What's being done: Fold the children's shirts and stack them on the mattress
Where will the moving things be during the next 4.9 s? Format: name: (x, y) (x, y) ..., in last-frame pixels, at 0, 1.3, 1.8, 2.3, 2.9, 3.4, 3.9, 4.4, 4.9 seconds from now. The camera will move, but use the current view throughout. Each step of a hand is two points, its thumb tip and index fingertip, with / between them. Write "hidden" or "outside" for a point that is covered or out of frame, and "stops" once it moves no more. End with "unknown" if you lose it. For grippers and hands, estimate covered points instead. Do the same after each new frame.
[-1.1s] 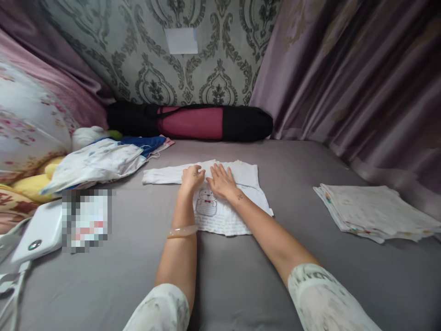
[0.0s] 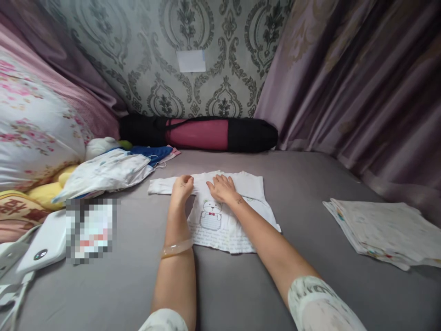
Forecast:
left hand: (192, 178)/(193, 177) (164, 184)/(149, 187) (162, 190)/(150, 191) (156, 181)/(151, 182) (166, 162)/(159, 164) (204, 159)/(201, 158) (207, 163)/(212, 165) (207, 187)/(210, 175) (209, 188)/(209, 175)
right hand: (208, 182)/(213, 179) (236, 178)/(246, 173) (208, 179)/(203, 179) (198, 185)/(202, 179) (188, 193)/(201, 173) (228, 174)/(224, 176) (246, 171)/(234, 175) (240, 179)/(237, 176) (249, 186)/(246, 178)

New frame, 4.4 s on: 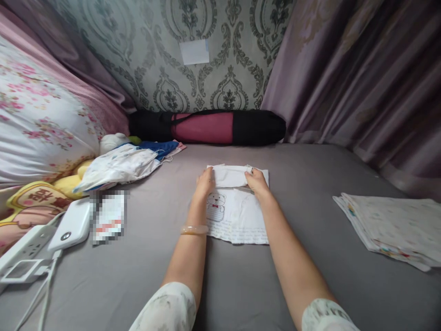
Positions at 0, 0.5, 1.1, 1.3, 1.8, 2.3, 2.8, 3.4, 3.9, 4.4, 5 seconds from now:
left hand: (212, 181)/(214, 168) (214, 181)/(214, 169) (227, 177)/(226, 170) (227, 176)/(224, 170) (228, 176)/(215, 169) (231, 174)/(225, 166) (235, 179)/(231, 171) (215, 165)/(216, 164) (199, 162)/(205, 165) (200, 163)/(205, 166) (228, 178)/(228, 171)
right hand: (245, 172)/(242, 170) (254, 179)/(251, 172) (229, 181)/(227, 171) (230, 181)/(228, 172) (231, 180)/(235, 170) (236, 177)/(237, 166) (239, 179)/(239, 171) (228, 178)/(228, 168) (217, 177)/(221, 169) (201, 183)/(202, 169) (230, 179)/(230, 171)

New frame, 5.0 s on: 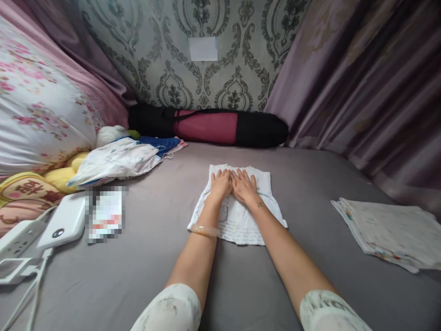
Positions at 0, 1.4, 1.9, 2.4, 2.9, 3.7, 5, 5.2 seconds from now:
white children's shirt with bear print: (238, 204) (238, 204) (238, 204) (242, 208) (242, 208) (243, 186) (240, 181) (241, 181)
left hand: (230, 179)/(230, 171) (226, 176)/(217, 169) (205, 200)/(200, 194) (200, 232)/(205, 215) (200, 217)/(202, 212) (212, 172)/(214, 171) (209, 169)/(207, 170) (210, 168)/(205, 168)
right hand: (233, 179)/(232, 172) (256, 179)/(260, 173) (271, 211)/(274, 198) (285, 247)/(275, 229) (286, 230)/(279, 225) (279, 182)/(274, 180) (271, 176)/(274, 176) (274, 174)/(274, 176)

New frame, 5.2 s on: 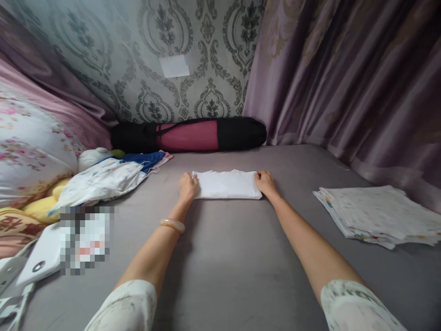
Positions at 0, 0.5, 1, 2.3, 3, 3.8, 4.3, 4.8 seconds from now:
left hand: (195, 176)/(191, 177) (222, 182)/(220, 175) (222, 183)/(220, 175) (204, 181)/(195, 175) (213, 182)/(207, 175) (225, 184)/(224, 175) (210, 168)/(212, 164) (199, 168)/(201, 165)
right hand: (257, 174)/(258, 175) (223, 185)/(221, 175) (225, 185)/(221, 175) (244, 181)/(250, 174) (239, 180)/(241, 173) (230, 181)/(228, 173) (219, 180)/(219, 172) (212, 181)/(214, 173)

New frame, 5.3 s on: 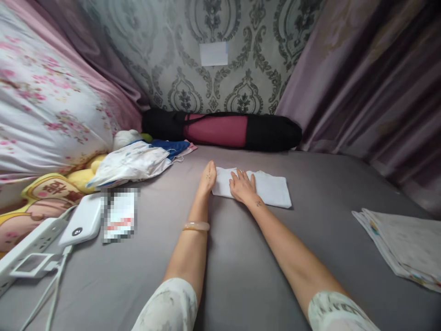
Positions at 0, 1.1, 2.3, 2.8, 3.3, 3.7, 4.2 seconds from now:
left hand: (212, 162)/(213, 161) (211, 160)/(216, 162) (245, 179)/(242, 171) (240, 178)/(237, 173) (227, 173)/(229, 171) (228, 174)/(229, 173) (233, 168)/(230, 167)
right hand: (231, 179)/(231, 172) (219, 175)/(218, 167) (263, 182)/(263, 173) (269, 182)/(265, 176) (279, 181)/(270, 177) (274, 180)/(269, 177) (290, 180)/(284, 176)

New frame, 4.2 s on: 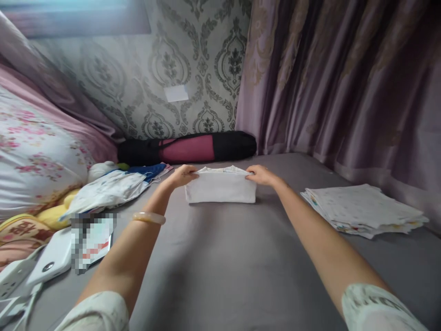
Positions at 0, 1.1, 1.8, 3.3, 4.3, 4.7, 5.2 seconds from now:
white children's shirt with bear print: (221, 186) (222, 213) stops
left hand: (199, 176)/(199, 176) (219, 211)/(220, 199) (217, 207)/(216, 197) (203, 212)/(201, 203) (199, 213)/(199, 203) (197, 211)/(197, 202) (191, 206)/(192, 199)
right hand: (247, 177)/(244, 175) (223, 210)/(220, 198) (223, 207)/(220, 196) (239, 207)/(242, 196) (224, 206)/(227, 195) (213, 209)/(214, 199) (199, 210)/(201, 200)

